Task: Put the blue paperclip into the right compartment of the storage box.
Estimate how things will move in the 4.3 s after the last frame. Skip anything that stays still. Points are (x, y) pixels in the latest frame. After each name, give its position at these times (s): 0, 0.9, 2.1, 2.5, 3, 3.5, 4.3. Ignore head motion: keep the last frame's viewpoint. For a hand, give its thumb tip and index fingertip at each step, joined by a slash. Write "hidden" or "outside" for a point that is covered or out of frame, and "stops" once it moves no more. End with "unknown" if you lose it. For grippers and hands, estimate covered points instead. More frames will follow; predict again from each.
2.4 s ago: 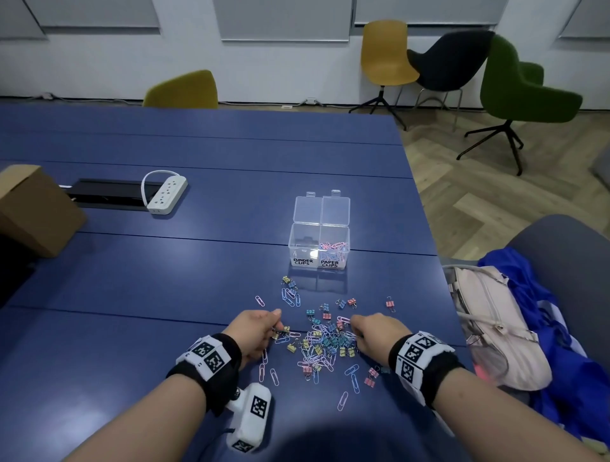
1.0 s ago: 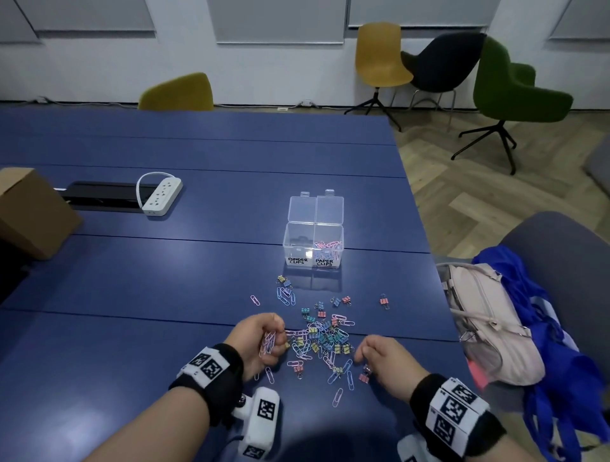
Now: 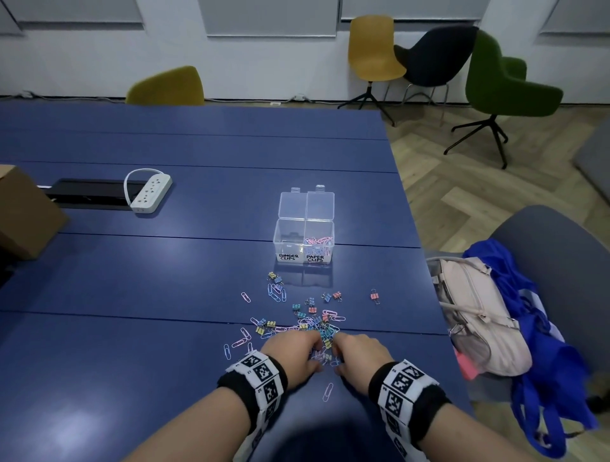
bunch of pink and blue paperclips: hidden (275, 317) (230, 350) (226, 349) (222, 348) (218, 347) hidden
bunch of mostly blue paperclips: hidden (362, 336) hidden hidden (306, 328) (310, 337) hidden
left hand: (322, 359)/(320, 342) (278, 323)/(267, 336) (247, 331)/(229, 334) (259, 351)/(235, 357) (254, 365)/(241, 369) (232, 338)/(229, 327) (249, 335)/(253, 315)
right hand: (339, 366)/(340, 354) (360, 321)/(371, 327) (289, 333)/(290, 336) (293, 339)/(294, 337) (309, 327)/(308, 325) (300, 315)/(305, 327) (278, 319)/(275, 317)

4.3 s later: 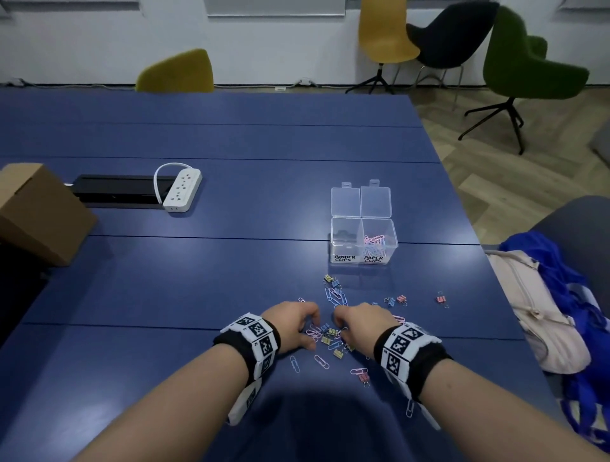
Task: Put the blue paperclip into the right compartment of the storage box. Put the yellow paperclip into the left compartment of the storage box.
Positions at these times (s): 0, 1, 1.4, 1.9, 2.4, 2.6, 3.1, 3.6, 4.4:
bunch of pink and blue paperclips: hidden (298, 294) (312, 284) (332, 271) (352, 257) (374, 222) (378, 242) (378, 242) hidden
bunch of mostly blue paperclips: hidden hidden hidden hidden (403, 272) (405, 251) (390, 246) (376, 240) (376, 240)
left hand: (316, 345)/(316, 323) (304, 297)/(306, 291) (303, 276)/(297, 292) (306, 303)/(299, 309) (363, 242)/(364, 243) (370, 196)/(380, 206) (366, 181)/(384, 204) (309, 358)/(294, 341) (321, 332)/(316, 320)
right hand: (346, 328)/(341, 325) (367, 301)/(357, 296) (338, 306)/(344, 294) (356, 300)/(362, 304) (409, 281)/(415, 272) (406, 243)/(412, 237) (383, 217)/(384, 217) (381, 277)/(370, 280) (345, 285)/(339, 289)

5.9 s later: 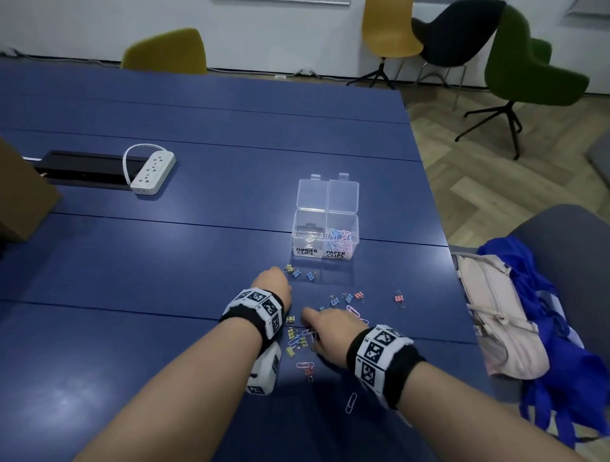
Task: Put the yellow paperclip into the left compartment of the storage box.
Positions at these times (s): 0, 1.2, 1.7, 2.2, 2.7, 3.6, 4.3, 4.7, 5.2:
bunch of mostly pink paperclips: hidden hidden (371, 374) hidden hidden (416, 340) hidden hidden (381, 315)
left hand: (286, 285)/(278, 284) (269, 319)/(268, 326) (244, 343)/(256, 333) (271, 359)/(268, 354) (296, 333)/(294, 330) (298, 319)/(295, 314) (332, 322)/(317, 323) (330, 320)/(318, 316) (317, 317)/(306, 318)
right hand: (314, 336)/(310, 319) (354, 405)/(349, 394) (372, 364)/(379, 360) (366, 352)/(363, 363) (352, 353)/(344, 348) (409, 331)/(401, 331) (377, 337)/(380, 333) (358, 317)/(360, 313) (366, 317)/(377, 321)

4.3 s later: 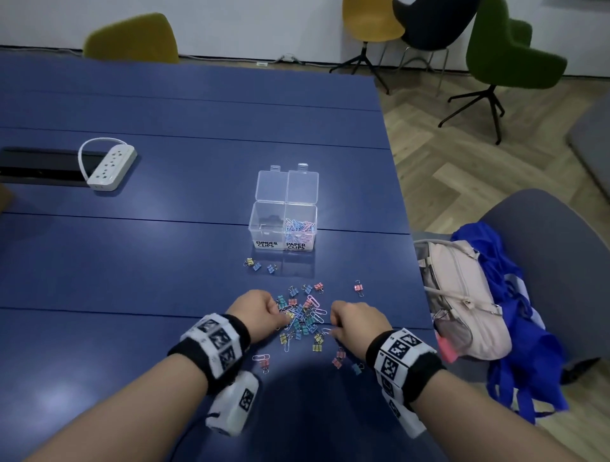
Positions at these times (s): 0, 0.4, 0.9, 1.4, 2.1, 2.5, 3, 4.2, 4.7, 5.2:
small bunch of pastel paperclips: hidden hidden hidden hidden hidden (243, 307) hidden (238, 311) (218, 330) (238, 321)
bunch of mostly pink paperclips: hidden hidden (337, 305) (344, 313) (337, 315) (333, 316) hidden (326, 324) hidden hidden
left hand: (289, 314)/(273, 316) (287, 312)/(277, 309) (273, 310)/(262, 311) (291, 320)/(291, 297) (298, 304)/(289, 302) (251, 296)/(253, 292) (275, 325)/(278, 299) (248, 298)/(239, 299) (225, 328)/(223, 317) (246, 295)/(248, 309)
right hand: (334, 327)/(337, 322) (316, 308)/(319, 304) (323, 307)/(332, 311) (335, 292)/(338, 302) (317, 301)/(320, 303) (332, 308)/(324, 313) (302, 313)/(293, 296) (326, 318)/(330, 314) (312, 312)/(303, 317) (305, 318)/(300, 313)

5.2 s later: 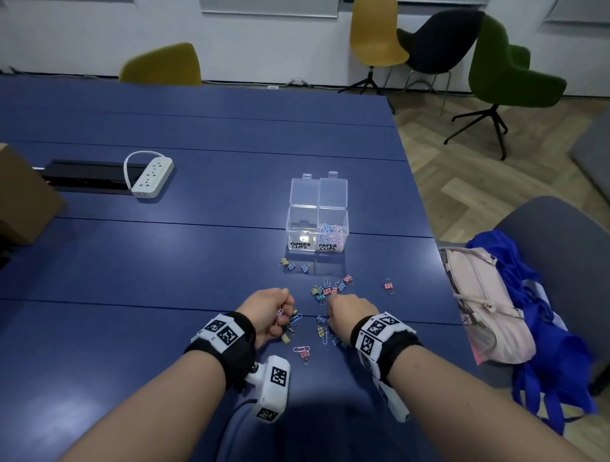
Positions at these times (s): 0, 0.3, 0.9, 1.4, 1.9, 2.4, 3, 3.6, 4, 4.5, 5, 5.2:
small bunch of pastel paperclips: (280, 313) (280, 317) (281, 323) (276, 322) (272, 321) (267, 320) hidden hidden hidden hidden (258, 296) (306, 228)
bunch of mostly pink paperclips: hidden hidden hidden hidden hidden hidden (405, 332) (394, 329) (392, 323) (390, 315) (387, 308) (369, 244)
left hand: (286, 290)/(290, 302) (302, 317)/(295, 311) (285, 313)/(281, 310) (297, 333)/(293, 331) (300, 344)/(299, 342) (271, 311)/(269, 309) (361, 310)/(347, 323) (357, 323)/(349, 313) (361, 323)/(350, 311) (341, 299)/(331, 308) (267, 273)/(275, 281) (307, 198)/(319, 215)
right hand: (340, 313)/(334, 309) (357, 303)/(362, 313) (324, 330)/(334, 328) (335, 330)/(332, 324) (376, 322)/(384, 335) (307, 359)/(315, 355) (398, 320)/(410, 320) (398, 325)/(389, 322) (377, 313)/(373, 316) (380, 299)/(371, 306) (372, 293)/(375, 294) (363, 232)/(361, 232)

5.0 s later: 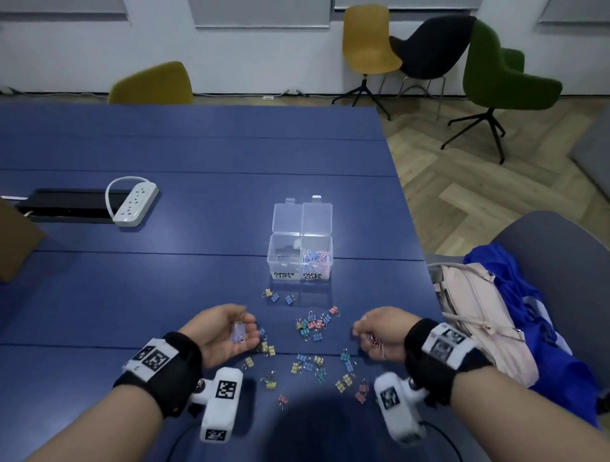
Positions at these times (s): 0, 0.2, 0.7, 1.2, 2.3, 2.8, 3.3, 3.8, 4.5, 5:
small bunch of pastel paperclips: (238, 332) (288, 259) (316, 257) (316, 257) hidden hidden hidden hidden hidden hidden
bunch of mostly pink paperclips: (375, 342) (354, 273) (316, 257) (316, 257) hidden hidden hidden hidden hidden hidden
bunch of yellow and blue binder clips: (276, 297) (277, 297) (280, 298) (282, 298) hidden (244, 312) (262, 272) (272, 266) (286, 258) (286, 258)
pink binder clip: hidden hidden hidden hidden hidden (351, 327) (329, 289) (308, 275) (281, 258) (281, 258)
left hand: (246, 309)/(253, 320) (286, 229)/(298, 247) (299, 211)/(308, 230) (287, 320)/(278, 284) (272, 319)/(271, 311) (247, 307)/(244, 305) (249, 242)/(272, 258) (265, 206)/(279, 225) (254, 375)/(267, 340) (264, 350)/(274, 350)
right hand: (357, 327)/(359, 330) (347, 262)/(344, 263) (336, 222)/(330, 222) (355, 326)/(363, 306) (344, 337)/(340, 325) (360, 330)/(350, 321) (318, 279)/(320, 279) (306, 234)/(298, 229) (349, 417)/(361, 359) (347, 368)/(335, 360)

